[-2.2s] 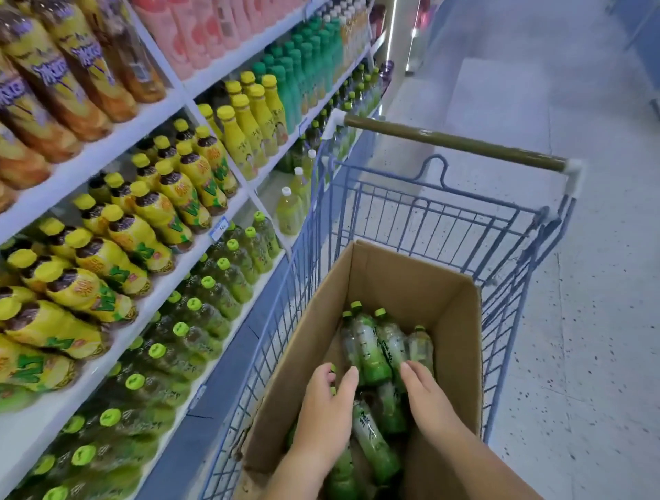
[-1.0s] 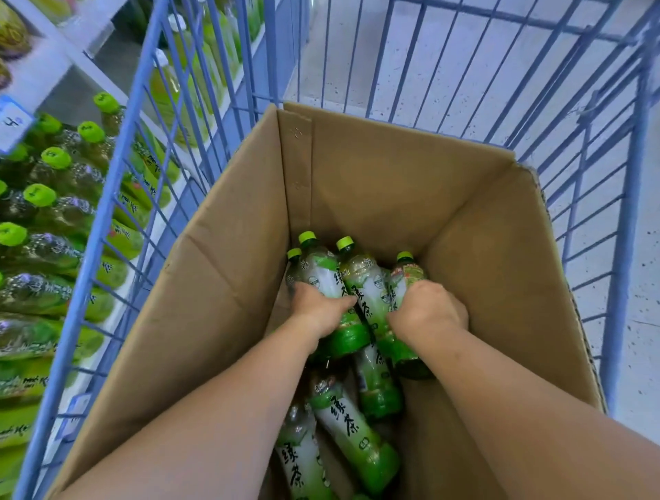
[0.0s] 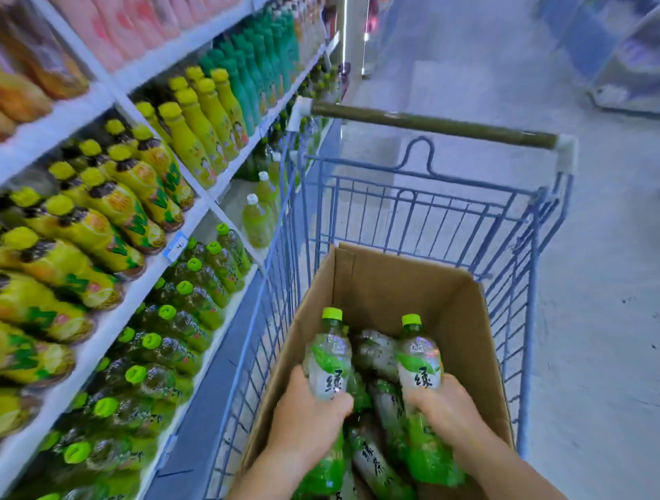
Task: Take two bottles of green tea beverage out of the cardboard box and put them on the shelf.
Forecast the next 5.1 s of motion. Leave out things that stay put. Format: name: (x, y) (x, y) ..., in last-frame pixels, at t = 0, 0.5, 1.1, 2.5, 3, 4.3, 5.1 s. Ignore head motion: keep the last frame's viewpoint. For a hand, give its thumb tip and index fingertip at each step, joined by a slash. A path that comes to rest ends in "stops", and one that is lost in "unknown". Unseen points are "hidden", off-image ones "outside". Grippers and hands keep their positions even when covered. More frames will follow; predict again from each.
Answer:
green tea bottle: (328, 397) (244, 449) hidden outside outside outside outside
green tea bottle: (423, 397) (459, 468) hidden outside outside outside outside
left hand: (343, 402)/(327, 387) (279, 472)/(253, 447) unknown
right hand: (411, 410)/(423, 401) (416, 489)/(448, 444) unknown

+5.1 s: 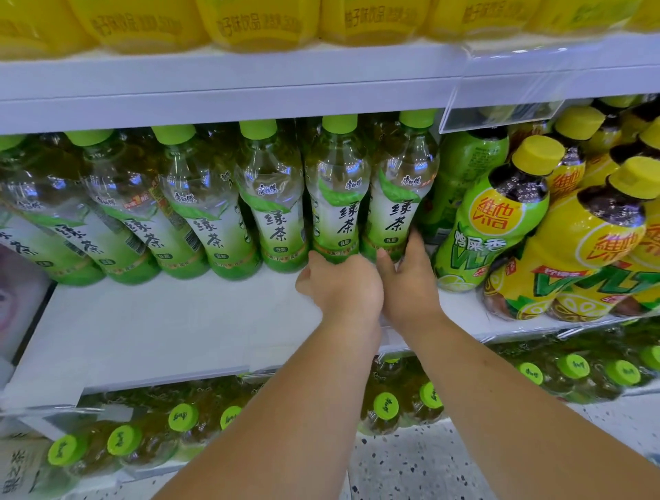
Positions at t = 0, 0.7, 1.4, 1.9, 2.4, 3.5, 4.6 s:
green tea bottle: (400, 191) (396, 204) stops
left hand: (343, 270)/(325, 249) (355, 274)/(327, 251) (318, 485)/(337, 416) unknown
right hand: (379, 251)/(399, 225) (381, 263)/(397, 236) outside/(520, 452) unknown

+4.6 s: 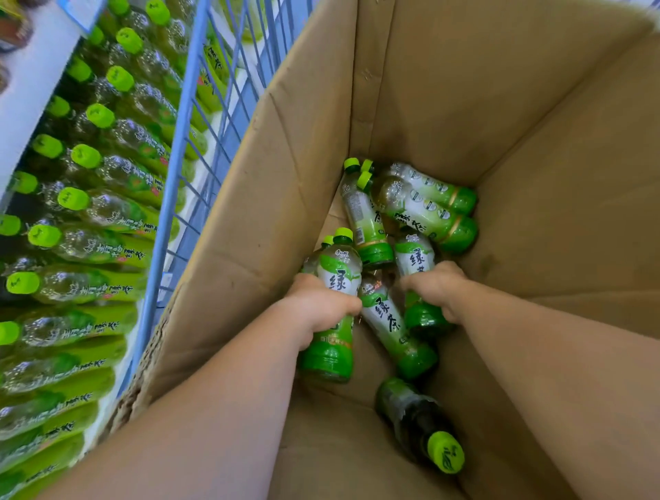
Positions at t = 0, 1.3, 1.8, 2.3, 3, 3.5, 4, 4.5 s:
green tea bottle: (333, 307) hidden hidden hidden hidden hidden outside outside
green tea bottle: (420, 283) hidden hidden hidden hidden outside outside outside

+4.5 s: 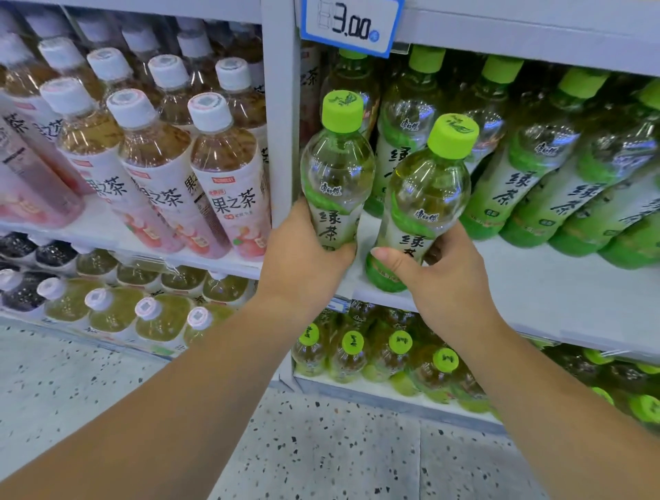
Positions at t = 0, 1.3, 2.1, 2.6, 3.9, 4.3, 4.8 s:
green tea bottle: (335, 186) (332, 161) (327, 159) (322, 175) (322, 175) (322, 175) hidden
green tea bottle: (419, 206) (399, 168) (394, 167) (389, 179) (389, 179) (389, 179) hidden
left hand: (350, 242)/(330, 214) (338, 221)/(312, 238) (324, 242)/(322, 242) (316, 243)/(311, 242) unknown
right hand: (376, 252)/(407, 212) (369, 236)/(393, 210) (372, 239)/(388, 213) (396, 265)/(405, 253) unknown

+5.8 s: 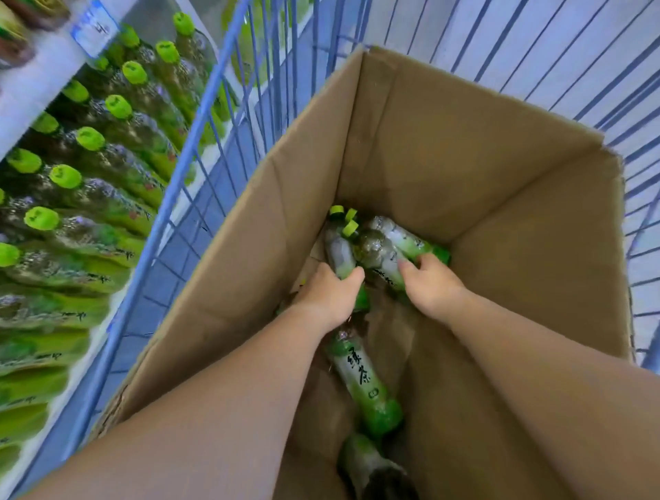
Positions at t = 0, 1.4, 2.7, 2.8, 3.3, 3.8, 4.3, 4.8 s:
green tea bottle: (343, 260) (342, 267) (289, 404) (208, 454) hidden hidden hidden hidden
green tea bottle: (384, 259) (395, 272) (612, 420) outside hidden hidden hidden hidden
left hand: (361, 267)/(335, 273) (367, 280)/(352, 274) outside/(306, 428) outside unknown
right hand: (404, 258)/(416, 263) (376, 288)/(397, 285) (507, 458)/(494, 407) outside/(545, 472) unknown

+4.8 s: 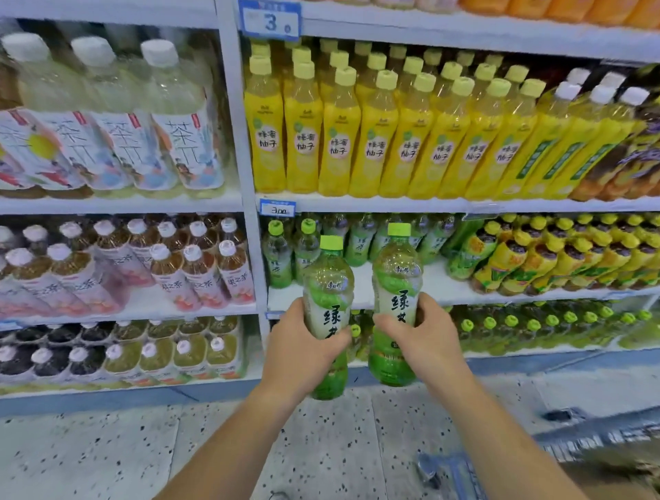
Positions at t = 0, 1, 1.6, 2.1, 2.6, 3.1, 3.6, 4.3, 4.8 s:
green tea bottle: (328, 318) (343, 258) (337, 254) (336, 246) (336, 245) (335, 248) (335, 248) (335, 248) hidden
green tea bottle: (395, 304) (381, 260) (379, 257) (371, 249) (369, 248) (366, 252) (366, 252) (366, 252) hidden
left hand: (350, 329)/(331, 310) (356, 271)/(341, 257) (346, 283)/(328, 274) (342, 272)/(328, 280) (340, 273)/(332, 280) (336, 277)/(324, 273) (353, 302)/(348, 301) (513, 429)/(479, 394) outside
right hand: (375, 317)/(388, 308) (363, 275)/(374, 259) (364, 288)/(373, 271) (360, 280)/(367, 263) (357, 280)/(365, 264) (363, 277)/(376, 267) (397, 309)/(403, 303) (595, 480)/(581, 457) outside

